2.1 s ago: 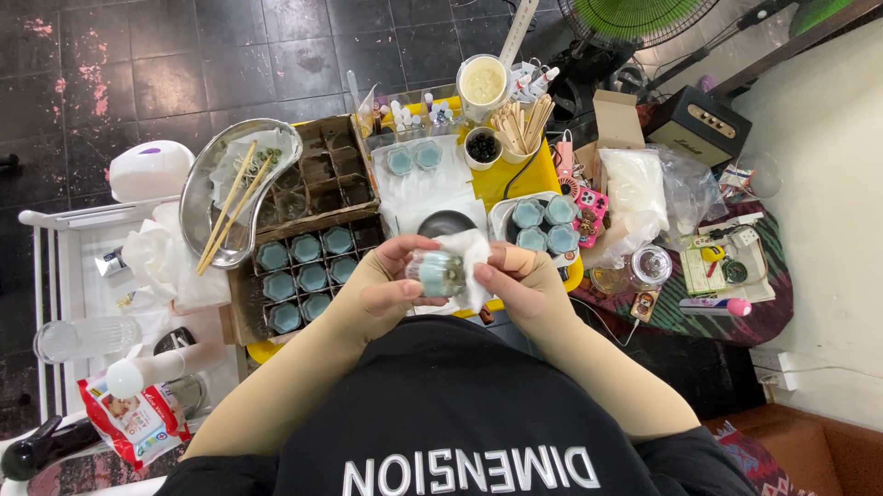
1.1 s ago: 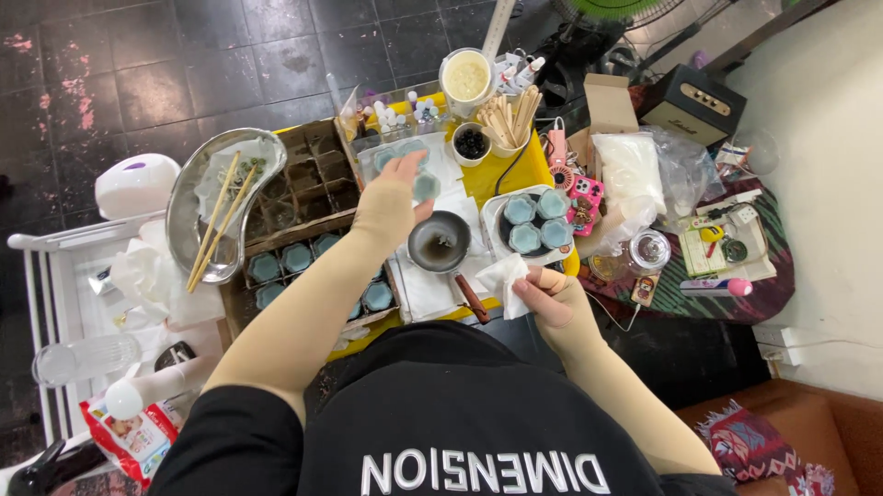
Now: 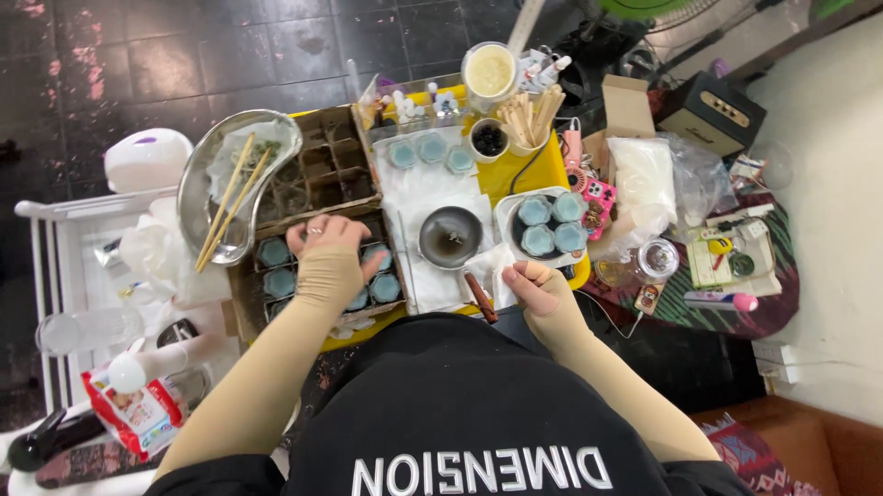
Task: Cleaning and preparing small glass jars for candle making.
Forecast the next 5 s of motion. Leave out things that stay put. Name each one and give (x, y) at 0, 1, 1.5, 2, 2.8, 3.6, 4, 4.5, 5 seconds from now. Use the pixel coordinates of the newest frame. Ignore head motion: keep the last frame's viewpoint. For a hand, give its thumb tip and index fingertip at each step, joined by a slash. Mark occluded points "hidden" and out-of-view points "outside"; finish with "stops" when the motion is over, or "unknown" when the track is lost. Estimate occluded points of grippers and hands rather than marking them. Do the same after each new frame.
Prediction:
white tissue wipe: (494, 271) (485, 283) (465, 280) (469, 263) (473, 246) (449, 238) (473, 235) (448, 245) (466, 236)
small glass jar with blue wax: (375, 258) (378, 255) (401, 267) (450, 274) (446, 251) (435, 244) (428, 244) (427, 250) (442, 248)
left hand: (382, 258)/(365, 236) (393, 274)/(356, 254) (374, 264)/(417, 257) (434, 279)/(441, 247) (439, 260)/(436, 235) (440, 255)/(433, 233) (409, 238)/(422, 227) (417, 241)/(432, 232) (433, 255)/(431, 231)
right hand: (507, 273)/(493, 275) (504, 283)/(493, 282) (482, 280)/(467, 281) (478, 270)/(462, 249) (477, 253)/(467, 242) (453, 256)/(452, 230) (481, 235)/(476, 234) (457, 260)/(449, 242) (471, 241)/(465, 227)

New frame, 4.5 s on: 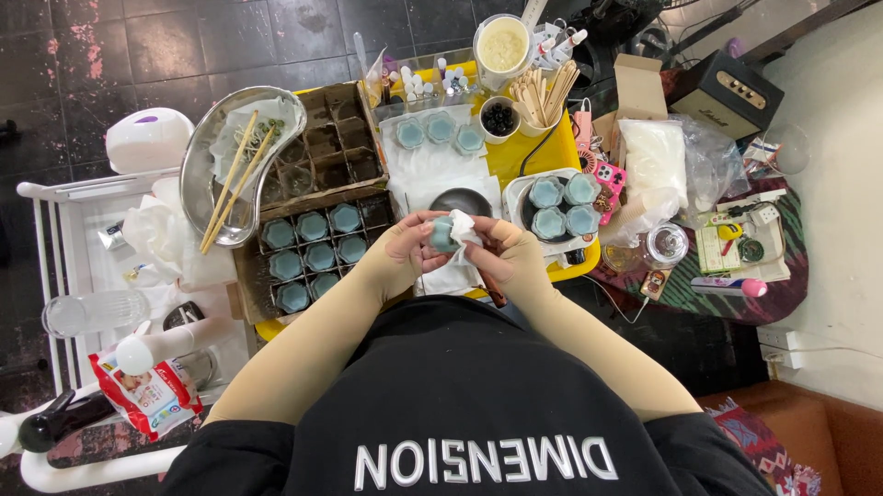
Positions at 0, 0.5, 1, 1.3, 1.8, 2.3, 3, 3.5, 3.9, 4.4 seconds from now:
white tissue wipe: (462, 230) (480, 221) (493, 209) (467, 228) (497, 232) (486, 254) (480, 233) (478, 229) (453, 240) (501, 252)
small glass jar with blue wax: (441, 234) (457, 232) (442, 221) (449, 229) (448, 237) (464, 248) (465, 239) (479, 254) (437, 241) (408, 178)
left hand: (430, 226)/(445, 216) (446, 239)/(445, 215) (425, 220)/(428, 205) (436, 226)/(438, 213) (427, 231)/(438, 214) (442, 247)/(450, 224) (469, 241)/(467, 223) (475, 271)/(465, 229) (440, 241)/(434, 225) (420, 195)/(402, 150)
right hand: (471, 246)/(463, 228) (486, 227)/(479, 212) (502, 217)/(492, 213) (461, 255)/(469, 226) (499, 235)/(498, 227) (486, 256)/(485, 248) (474, 259)/(482, 227) (490, 221)/(473, 236) (457, 270)/(448, 239) (505, 257)/(500, 242)

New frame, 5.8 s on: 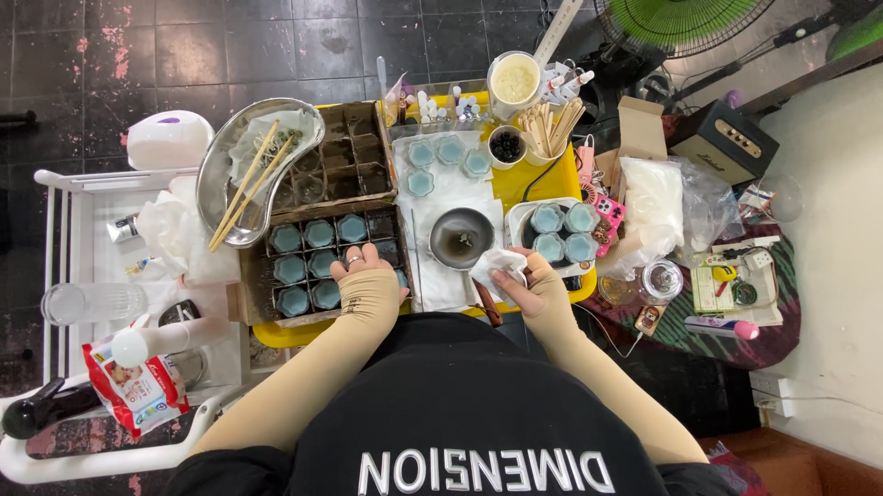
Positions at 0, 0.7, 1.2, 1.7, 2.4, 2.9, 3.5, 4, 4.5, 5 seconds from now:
white tissue wipe: (498, 270) (504, 272) (481, 272) (470, 281) (490, 255) (468, 265) (506, 275) (528, 292) (515, 278) (481, 273)
small glass jar with blue wax: (399, 280) (393, 280) (422, 284) (457, 267) (468, 279) (467, 294) (449, 209) (449, 190) (449, 176) (449, 176)
left hand: (403, 296)/(376, 274) (403, 300)/(369, 270) (402, 278)/(434, 264) (452, 293)/(447, 255) (465, 307)/(461, 255) (465, 312)/(476, 266) (455, 228)/(450, 184) (454, 194)/(440, 159) (381, 248)/(365, 230) (369, 259)/(346, 241)
right hand: (498, 276)/(499, 255) (504, 278)/(504, 256) (488, 272)/(476, 250) (503, 256)/(458, 241) (521, 243)/(494, 235) (473, 263)/(461, 275) (529, 246)/(487, 269) (543, 282)/(515, 274) (527, 275)/(502, 262) (484, 278)/(469, 261)

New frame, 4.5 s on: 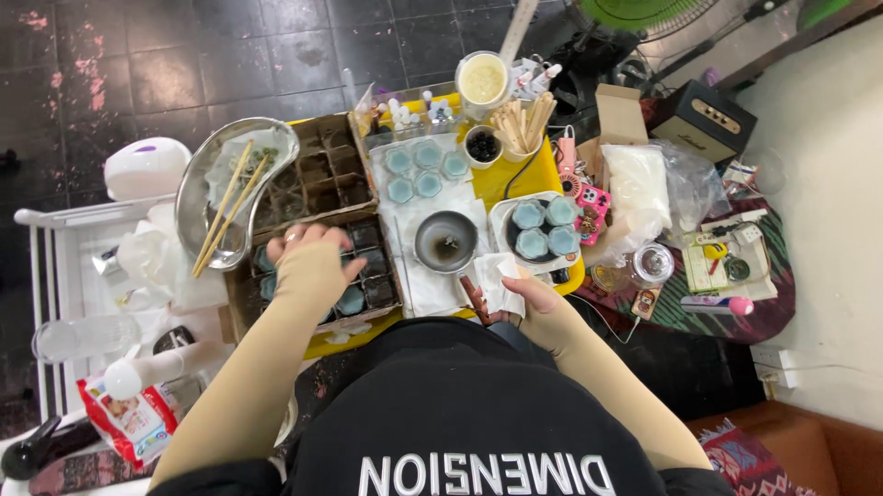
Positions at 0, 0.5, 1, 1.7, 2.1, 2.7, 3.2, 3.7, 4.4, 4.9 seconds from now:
white tissue wipe: (498, 281) (464, 279) (463, 288) (471, 288) (475, 289) (437, 279) (474, 284) (455, 285) (473, 272) (453, 284)
small glass jar with blue wax: (341, 275) (341, 275) (338, 265) (340, 267) (327, 274) (380, 280) (433, 247) (438, 241) (433, 245) (435, 250)
left hand: (362, 262)/(345, 246) (353, 274)/(327, 258) (357, 281)/(324, 268) (361, 285)/(324, 263) (343, 282)/(313, 271) (371, 274)/(395, 263) (426, 246)/(427, 232) (434, 237)/(426, 235) (423, 238)/(422, 236) (429, 246)/(426, 235)
right hand: (509, 277)/(484, 266) (466, 284)/(451, 267) (464, 291)/(451, 281) (474, 295)/(462, 288) (476, 292)/(462, 283) (437, 284)/(417, 272) (469, 294)/(467, 259) (455, 293)/(464, 237) (472, 283)/(469, 239) (460, 295)/(460, 243)

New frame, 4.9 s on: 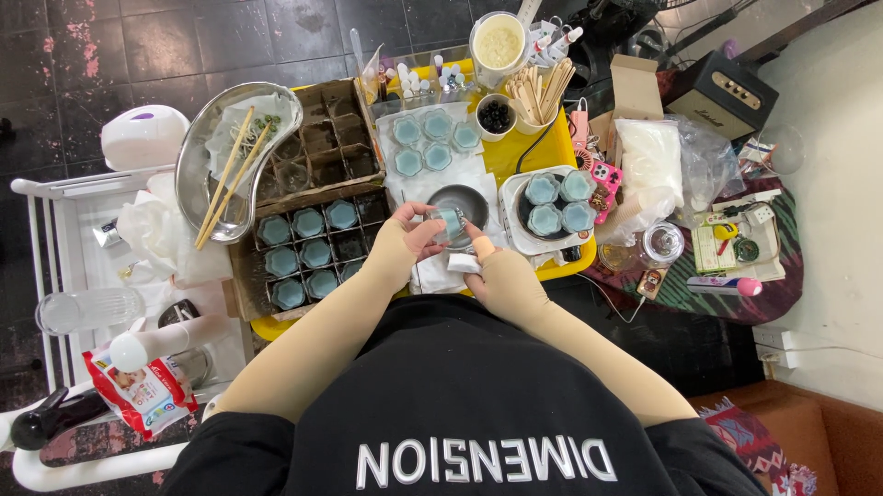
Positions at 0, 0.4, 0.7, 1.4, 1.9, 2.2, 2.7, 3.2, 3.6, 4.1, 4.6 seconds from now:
white tissue wipe: (464, 262) (469, 268) (464, 261) (462, 264) (466, 266) (473, 264) (478, 267) (471, 262) (481, 260) (493, 258) (506, 256)
left hand: (440, 222)/(436, 211) (433, 215)/(430, 212) (434, 217)/(435, 216) (444, 234)/(434, 212) (452, 248)/(443, 217) (450, 250)/(443, 217) (454, 255)/(451, 220) (443, 260)/(461, 239) (446, 255)/(445, 226) (435, 237)/(429, 217) (413, 211)/(437, 208)
right hand: (470, 273)/(471, 219) (471, 279)/(475, 216) (464, 269)/(473, 211) (470, 273)/(467, 213) (469, 275)/(469, 214) (476, 272)/(477, 213) (480, 270)/(482, 213) (477, 268)/(474, 216) (507, 265)/(474, 214) (516, 264)/(478, 222) (511, 266)/(507, 207)

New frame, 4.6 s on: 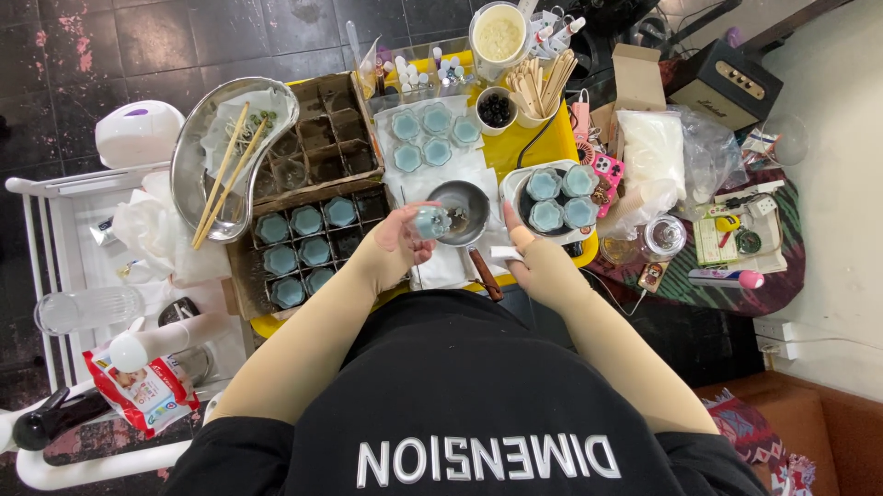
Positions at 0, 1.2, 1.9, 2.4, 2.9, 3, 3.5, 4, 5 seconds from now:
white tissue wipe: (506, 254) (465, 224) (471, 221) (476, 220) (473, 224) (471, 217) stops
left hand: (411, 210)/(435, 206) (422, 202)/(430, 200) (428, 205)/(436, 204) (431, 209)/(439, 207) (426, 208)/(435, 205) (431, 211)/(438, 206) (443, 227)/(440, 203) (444, 238)/(440, 209) (424, 208)/(435, 201)
right hand: (511, 263)/(507, 204) (477, 241)/(466, 211) (479, 236)/(466, 217) (486, 234)/(475, 210) (478, 240)/(468, 216) (477, 233)/(468, 210) (478, 221)/(472, 220) (475, 221)/(468, 213) (485, 230)/(475, 211)

